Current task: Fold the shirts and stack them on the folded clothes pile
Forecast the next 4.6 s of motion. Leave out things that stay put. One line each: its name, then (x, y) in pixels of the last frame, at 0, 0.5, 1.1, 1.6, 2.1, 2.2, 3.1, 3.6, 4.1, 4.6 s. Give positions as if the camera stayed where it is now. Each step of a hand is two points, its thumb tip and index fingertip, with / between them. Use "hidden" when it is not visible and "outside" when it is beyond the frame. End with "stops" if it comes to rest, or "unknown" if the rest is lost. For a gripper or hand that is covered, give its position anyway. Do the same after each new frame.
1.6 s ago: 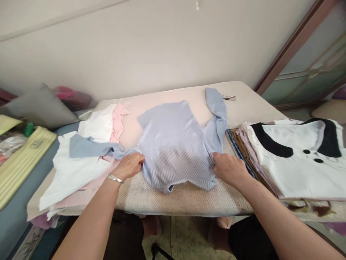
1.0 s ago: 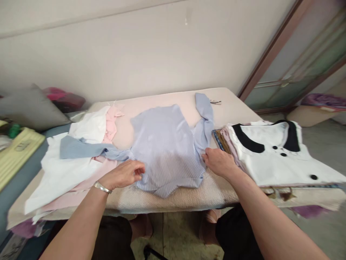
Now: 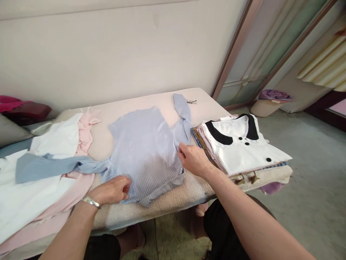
light blue ribbed shirt: (144, 155) (147, 161) (145, 153) (139, 155) (141, 152) (146, 149) (149, 150) (145, 151) (144, 158) (142, 162)
left hand: (124, 195)/(124, 193) (133, 176)/(133, 177) (146, 176)/(151, 177) (134, 179)/(141, 179) (132, 177)/(138, 177) (126, 164)/(132, 163) (124, 129)/(117, 125) (124, 129)/(115, 126) (123, 128)/(114, 125) (116, 158)/(110, 150)
right hand: (181, 153)/(181, 153) (176, 158)/(180, 163) (108, 128)/(111, 126) (103, 127)/(107, 124) (122, 123)/(125, 119) (147, 113)/(152, 112) (151, 115)/(155, 111) (139, 119)/(142, 112) (145, 146)/(146, 134) (143, 145)/(146, 134)

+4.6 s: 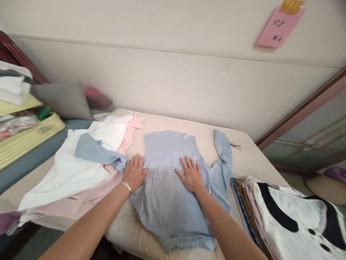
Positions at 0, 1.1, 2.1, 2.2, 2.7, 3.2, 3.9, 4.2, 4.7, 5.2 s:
light blue ribbed shirt: (169, 186) (150, 177) (171, 183) (172, 183) (176, 182) (183, 183) (178, 170) (180, 171) (180, 176) (170, 185)
left hand: (149, 171)/(146, 160) (163, 194)/(164, 185) (155, 199)/(158, 187) (156, 199)/(158, 187) (157, 200)/(158, 187) (165, 205)/(164, 197) (150, 200)/(153, 202) (159, 202)/(163, 202) (163, 216)/(164, 215) (142, 201)/(145, 204)
right hand: (177, 170)/(182, 159) (82, 136)/(82, 136) (182, 147)/(186, 147) (181, 146)/(183, 142) (182, 140)/(181, 138) (213, 156)/(213, 154) (145, 145)/(146, 143) (162, 138)/(163, 139) (163, 142)/(165, 141) (175, 184)/(179, 189)

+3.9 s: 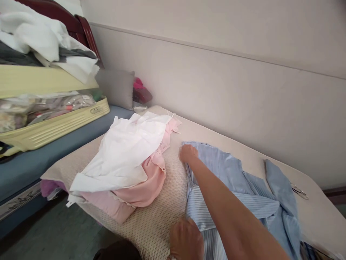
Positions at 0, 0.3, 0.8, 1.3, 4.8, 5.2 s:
light blue ribbed shirt: (230, 202) (234, 204) (232, 211) (230, 225) (240, 228) (239, 226)
left hand: (190, 227)/(191, 230) (205, 237)/(207, 238) (209, 259)/(208, 256) (189, 230)/(191, 234) outside/(214, 249) outside/(218, 256)
right hand: (182, 152)/(183, 151) (205, 151)/(203, 152) (204, 156)/(206, 155) (232, 224)/(236, 233) unknown

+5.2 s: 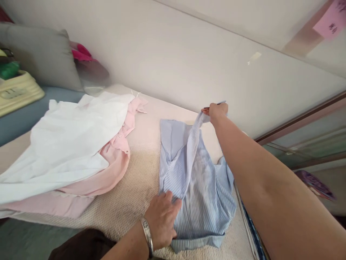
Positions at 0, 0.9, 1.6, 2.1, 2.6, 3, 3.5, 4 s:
light blue ribbed shirt: (194, 181) (188, 181) (183, 173) (181, 175) (184, 171) (185, 170) (191, 178) (197, 181)
left hand: (174, 235)/(178, 208) (175, 232)/(179, 208) (177, 207)/(180, 208) (178, 209)/(180, 210) (177, 208)/(179, 208) (179, 212)/(178, 209) (159, 182)/(161, 185) (164, 203)/(167, 202)
right hand: (211, 103)/(209, 103) (180, 103)/(176, 102) (162, 121)/(163, 121) (161, 119)/(162, 118) (162, 125)/(162, 123) (160, 129)/(161, 125) (188, 202)/(186, 203) (176, 209)/(178, 206)

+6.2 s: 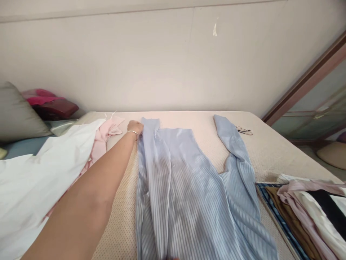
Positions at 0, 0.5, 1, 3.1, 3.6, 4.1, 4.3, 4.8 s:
light blue ribbed shirt: (187, 199) (186, 202) (197, 206) (191, 206) (181, 219) (184, 217) (191, 221) (188, 219)
left hand: (142, 128)/(141, 128) (156, 138)/(153, 132) (201, 137)/(194, 137) (189, 115)/(182, 115) (129, 132)/(123, 134) (142, 126)/(139, 125) (167, 140)/(168, 133) (191, 159)/(197, 156)

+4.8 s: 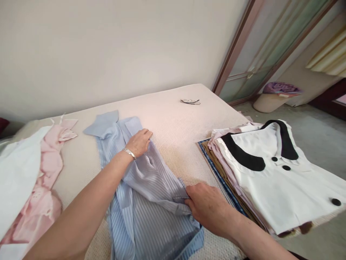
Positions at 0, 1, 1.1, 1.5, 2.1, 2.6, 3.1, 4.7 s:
light blue ribbed shirt: (147, 188) (144, 180) (143, 181) (142, 184) (147, 195) (140, 194) (138, 193) (138, 174)
left hand: (149, 140)/(154, 136) (137, 120)/(134, 119) (137, 119)/(135, 118) (140, 128)/(137, 126) (150, 138)/(146, 134) (166, 226)/(172, 200) (186, 240)/(187, 212) (124, 123)/(125, 115)
right hand: (190, 199)/(192, 203) (177, 208)/(178, 206) (176, 208)/(177, 206) (178, 204)/(178, 207) (181, 175)/(189, 186) (188, 184)/(194, 187) (178, 181)/(179, 182) (170, 192)/(166, 189)

